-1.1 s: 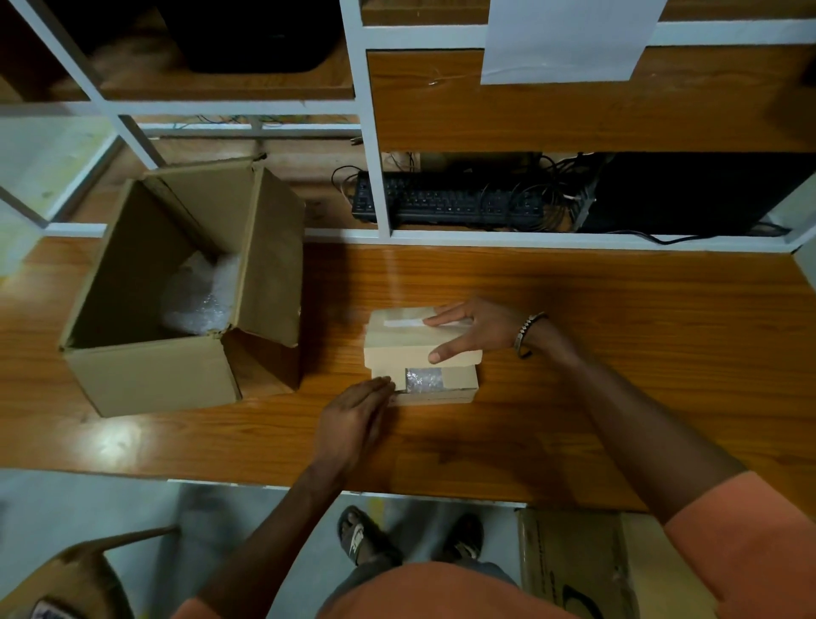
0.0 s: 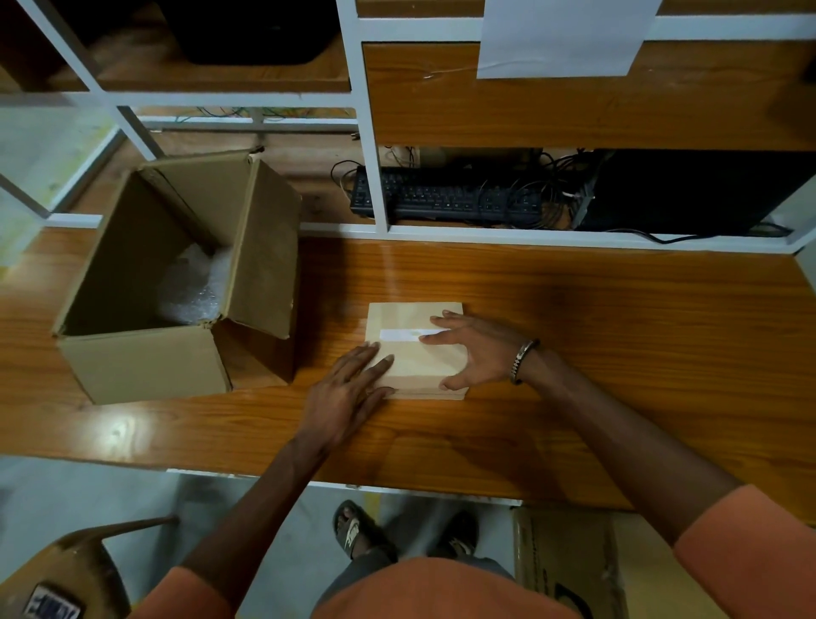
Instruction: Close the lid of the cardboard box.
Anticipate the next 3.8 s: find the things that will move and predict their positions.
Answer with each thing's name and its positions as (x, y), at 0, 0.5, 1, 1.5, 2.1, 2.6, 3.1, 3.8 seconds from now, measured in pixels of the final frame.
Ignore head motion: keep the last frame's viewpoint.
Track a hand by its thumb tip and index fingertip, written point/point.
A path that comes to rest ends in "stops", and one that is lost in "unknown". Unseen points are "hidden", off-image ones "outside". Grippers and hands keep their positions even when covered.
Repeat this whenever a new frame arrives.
small cardboard box with white label: (416, 350) (416, 348) (417, 348) (418, 348) (415, 348) (416, 346) (426, 339) (478, 279)
left hand: (386, 388)/(386, 356) (381, 384)/(389, 353) (376, 383)/(386, 352) (379, 389)/(387, 355) (385, 371)/(379, 337) (399, 368)/(377, 336) (410, 363)/(373, 327) (473, 295)/(432, 265)
right hand: (440, 385)/(425, 331) (440, 381)/(425, 332) (440, 379)/(430, 332) (438, 383)/(429, 335) (435, 352)/(437, 321) (434, 359)/(450, 332) (425, 374)/(467, 330) (488, 300)/(510, 270)

